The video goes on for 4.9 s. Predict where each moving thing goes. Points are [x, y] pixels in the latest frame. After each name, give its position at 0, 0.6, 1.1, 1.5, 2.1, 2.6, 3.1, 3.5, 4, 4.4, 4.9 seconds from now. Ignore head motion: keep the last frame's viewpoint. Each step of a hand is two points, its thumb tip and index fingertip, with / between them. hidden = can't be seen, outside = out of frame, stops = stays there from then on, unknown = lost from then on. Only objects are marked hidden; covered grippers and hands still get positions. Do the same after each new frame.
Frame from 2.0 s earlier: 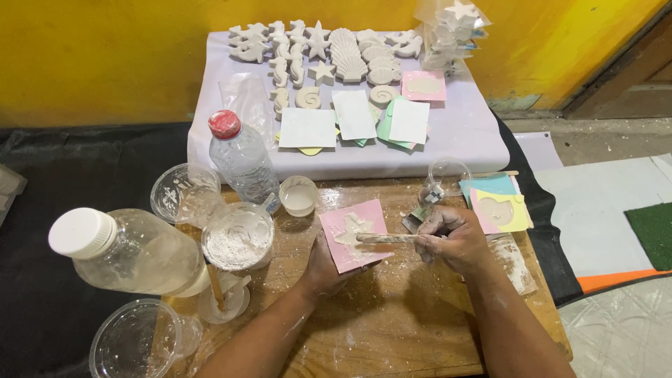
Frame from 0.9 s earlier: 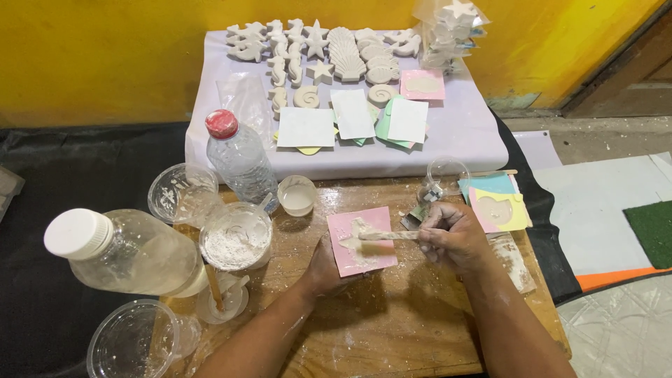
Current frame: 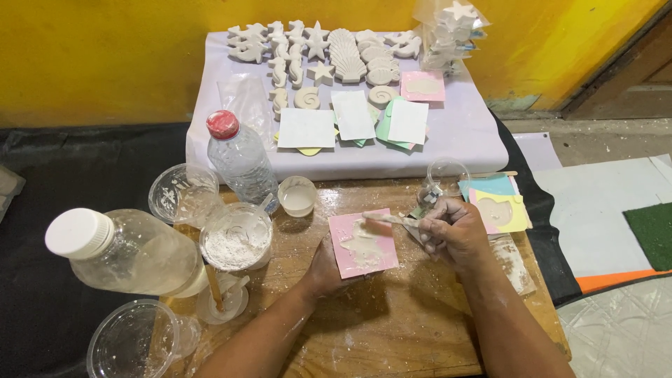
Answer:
plaster-coated spatula stick: [401, 220] [392, 230] [393, 232] [393, 231] [401, 237] [402, 221] [312, 188] stops
left hand: [365, 262]/[367, 233] [363, 264]/[366, 237] [360, 255]/[364, 231] [362, 258]/[366, 227] [355, 249]/[367, 233] [357, 256]/[368, 238] [363, 252]/[366, 234] [362, 267]/[365, 235] [369, 280]/[359, 230] [331, 223]/[330, 242] [338, 231]/[340, 248]
right hand: [420, 222]/[433, 224] [409, 230]/[421, 234] [410, 235]/[422, 234] [410, 233]/[423, 235] [419, 232]/[432, 235] [422, 220]/[431, 221] [325, 181]/[327, 180] [378, 174]/[378, 165] [392, 220]/[387, 232] [387, 227]/[381, 242] [382, 224]/[377, 237]

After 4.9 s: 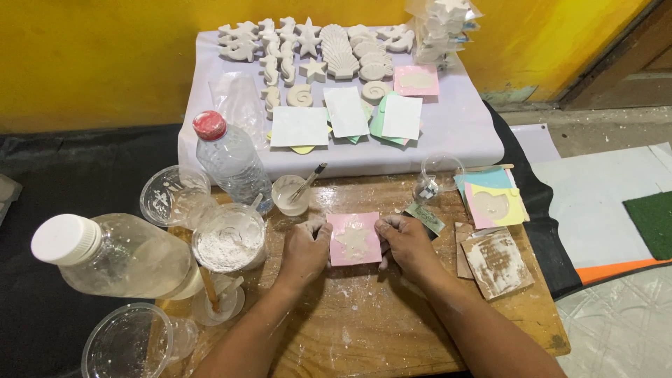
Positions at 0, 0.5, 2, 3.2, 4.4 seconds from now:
left hand: [333, 230]/[336, 246] [332, 231]/[336, 235] [325, 221]/[322, 218] [329, 217]/[323, 209] [326, 232]/[327, 247]
right hand: [377, 222]/[372, 235] [377, 224]/[374, 236] [391, 223]/[394, 223] [385, 216]/[383, 214] [386, 232]/[380, 222]

